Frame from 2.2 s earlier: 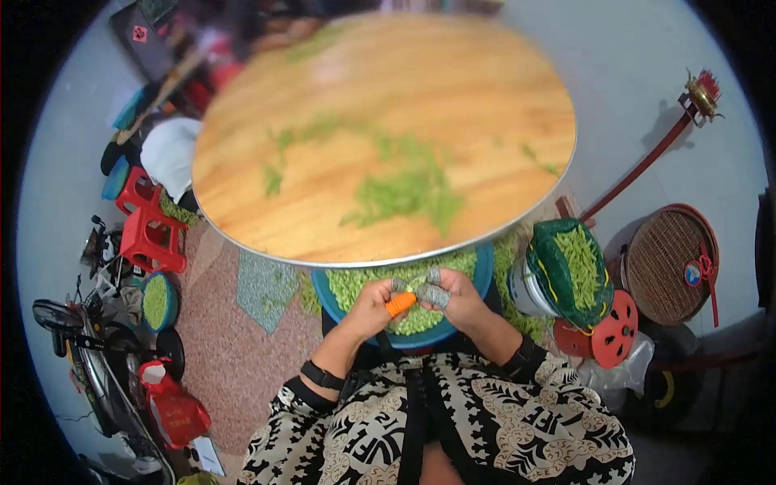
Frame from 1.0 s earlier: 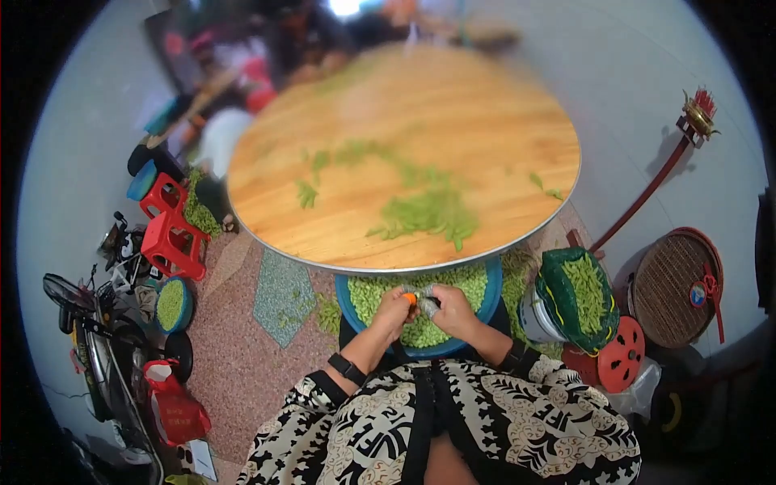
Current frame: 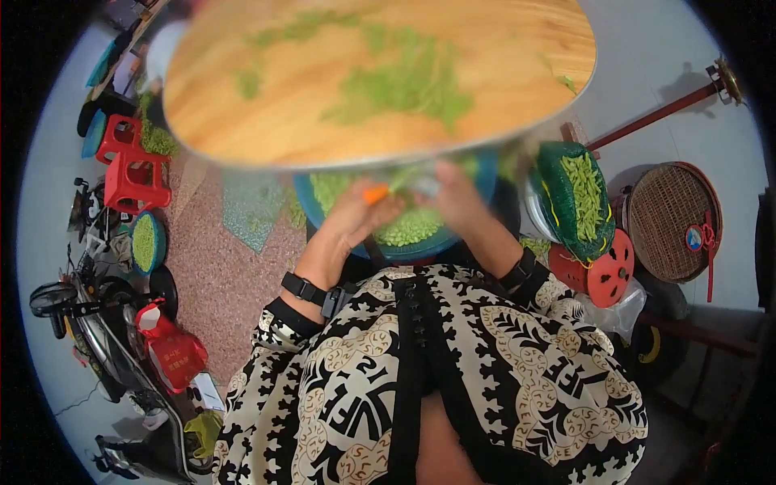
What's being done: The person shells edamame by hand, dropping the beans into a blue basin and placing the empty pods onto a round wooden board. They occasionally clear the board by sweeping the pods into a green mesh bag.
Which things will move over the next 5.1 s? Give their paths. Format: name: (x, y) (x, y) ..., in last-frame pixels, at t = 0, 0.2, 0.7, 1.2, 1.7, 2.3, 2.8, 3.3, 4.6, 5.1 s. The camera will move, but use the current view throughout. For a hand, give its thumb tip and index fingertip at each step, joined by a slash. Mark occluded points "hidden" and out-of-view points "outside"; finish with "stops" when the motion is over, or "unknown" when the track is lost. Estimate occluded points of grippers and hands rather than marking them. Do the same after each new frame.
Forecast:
pile of edamame pods: (400, 87) (400, 87) (400, 87) (400, 87) (400, 87) (400, 87) (400, 87) (400, 87) (390, 40) (371, 49)
small cluster of edamame pods: (249, 82) (249, 82) (249, 82) (249, 82) (249, 82) (249, 82) (259, 33) (323, 22) hidden hidden
green edamame pod: (401, 182) (399, 179) (415, 179) (407, 173) (384, 183) hidden hidden hidden hidden hidden
left hand: (388, 183)/(396, 187) (383, 179)/(388, 185) (402, 186)/(392, 187) (406, 191)/(395, 190) (389, 198)/(392, 191) (217, 96)/(219, 81) (252, 37)/(253, 27) outside (411, 63)/(426, 45) (472, 50)/(463, 41)
right hand: (413, 180)/(408, 180) (410, 178)/(407, 177) (417, 186)/(416, 193) (416, 189)/(419, 196) (407, 199)/(403, 191) (550, 180)/(551, 170) (509, 76)/(510, 68) (504, 76)/(504, 68) (560, 67)/(557, 61) (586, 156)/(588, 147)

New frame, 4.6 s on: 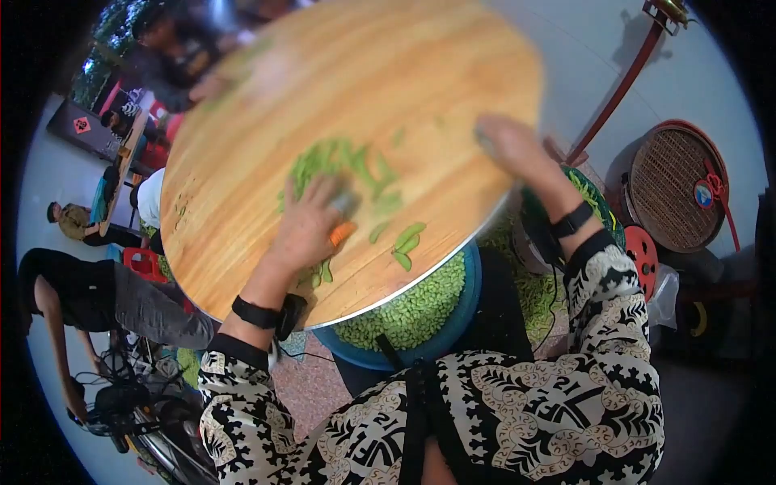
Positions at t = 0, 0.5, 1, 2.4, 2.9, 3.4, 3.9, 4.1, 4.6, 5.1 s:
pile of edamame pods: (330, 176) (320, 191) stops
left hand: (343, 221)/(350, 195) (396, 172)/(386, 163) (357, 185)/(355, 178) (365, 332)/(368, 323) (370, 347)/(354, 349) (370, 343)/(355, 355) (349, 334)/(359, 346) (369, 343)/(367, 346) (367, 345)/(353, 352) (354, 329)/(363, 338)
right hand: (492, 138)/(487, 132) (547, 230)/(547, 218) (469, 278)/(467, 262) (379, 327)/(370, 306) (376, 339)/(375, 338) (375, 336)/(374, 338) (373, 334)/(369, 334) (377, 332)/(372, 334) (373, 338)/(370, 338) (373, 337)/(365, 329)

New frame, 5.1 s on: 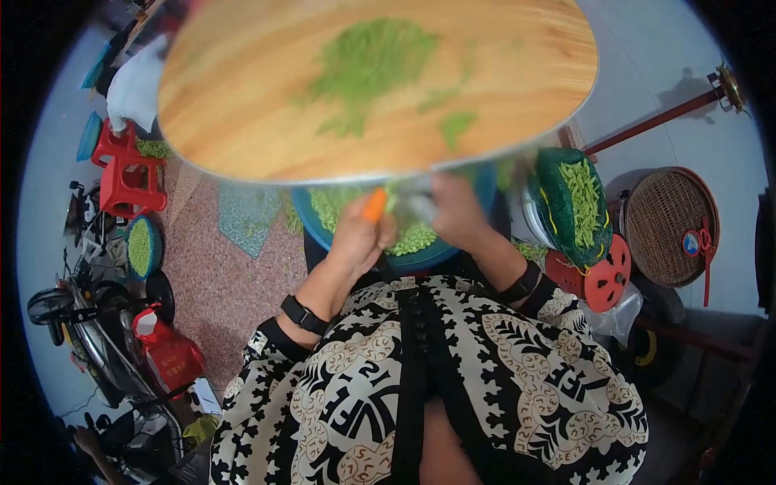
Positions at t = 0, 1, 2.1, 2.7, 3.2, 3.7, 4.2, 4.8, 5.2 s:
few green edamame pods: (456, 125) (456, 125) (456, 125) (456, 125) (452, 126) (448, 128) (443, 129) (445, 161) (444, 165)
left hand: (381, 190)/(387, 204) (401, 214)/(389, 210) (389, 214)/(402, 197) (446, 170)/(449, 149) (463, 98)/(457, 101) (426, 106)/(446, 94) (439, 135)/(436, 143) (433, 178)/(430, 168) (440, 187)/(435, 173)
right hand: (405, 201)/(399, 190) (413, 201)/(410, 206) (414, 213)/(415, 210) (534, 213)/(535, 204) (513, 187)/(512, 175) (486, 172)/(482, 153) (476, 157)/(463, 146) (470, 185)/(462, 178) (462, 174)/(460, 174)

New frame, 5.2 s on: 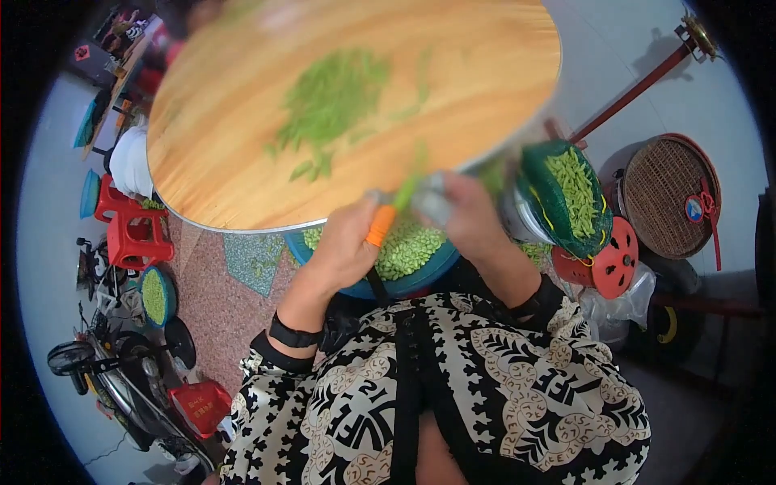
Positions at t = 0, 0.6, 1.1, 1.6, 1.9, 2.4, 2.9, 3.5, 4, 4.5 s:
few green edamame pods: (405, 193) (392, 205) (391, 224) hidden hidden hidden hidden hidden hidden hidden
green edamame pod: hidden hidden hidden hidden hidden hidden (402, 179) (401, 196) (394, 209) (391, 220)
left hand: (397, 218)/(392, 204) (368, 202)/(394, 225) (385, 222)/(389, 235) (386, 265)/(382, 249) (376, 137)/(375, 121) (404, 104)/(400, 100) (391, 199)/(388, 180) (397, 221)/(394, 204) (378, 208)/(389, 227) (387, 219)/(392, 230)
right hand: (417, 201)/(414, 202) (404, 212)/(400, 215) (405, 229)/(404, 231) (454, 220)/(449, 211) (519, 216)/(521, 212) (460, 190)/(454, 174) (417, 193)/(409, 194) (411, 203)/(406, 205) (405, 213)/(402, 217) (402, 224)/(399, 222)

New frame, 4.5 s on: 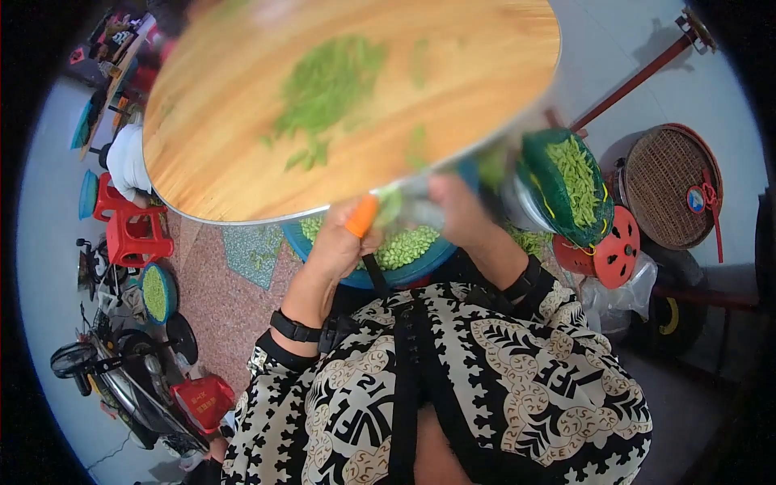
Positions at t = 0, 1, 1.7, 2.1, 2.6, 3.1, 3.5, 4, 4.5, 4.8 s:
green edamame pod: (388, 206) (391, 213) (384, 223) hidden hidden hidden hidden hidden hidden hidden
green edamame pod: hidden hidden hidden hidden (392, 161) (388, 193) (385, 193) (385, 206) (388, 212) (388, 224)
left hand: (383, 205)/(388, 217) (384, 221)/(386, 217) (369, 230)/(374, 207) (400, 218)/(395, 198) (385, 155)/(380, 149) (379, 197)/(372, 188) (379, 202)/(370, 193) (382, 214)/(372, 199) (378, 217)/(376, 225) (378, 231)/(384, 226)
right hand: (399, 210)/(396, 208) (392, 218)/(387, 212) (392, 220)/(388, 213) (528, 203)/(525, 191) (441, 192)/(431, 183) (399, 202)/(393, 203) (402, 209)/(396, 211) (401, 207)/(392, 204) (394, 222)/(389, 214) (402, 235)/(400, 227)

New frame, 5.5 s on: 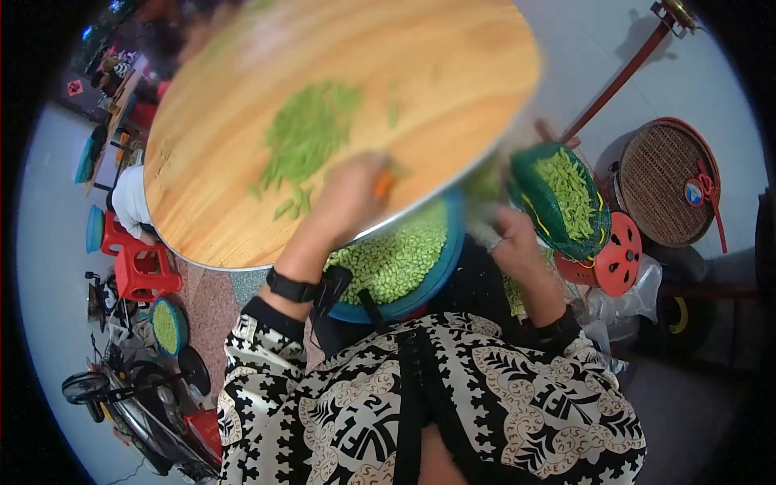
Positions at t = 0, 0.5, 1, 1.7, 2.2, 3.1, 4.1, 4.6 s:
green edamame pod: (398, 171) (363, 229) (363, 234) (369, 240) (364, 248) (353, 254) (363, 262) (355, 263)
left hand: (383, 179)/(389, 169) (356, 240)/(359, 241) (357, 247)/(357, 244) (358, 254)/(355, 238) (364, 254)/(363, 240) (349, 259)/(353, 265) (359, 267)/(359, 260) (354, 274)/(346, 247)
right hand: (473, 229)/(470, 217) (375, 243)/(366, 235) (375, 251)/(370, 250) (375, 249)/(370, 249) (371, 254)/(364, 254) (456, 236)/(457, 225) (364, 272)/(358, 260) (357, 274)/(355, 266)

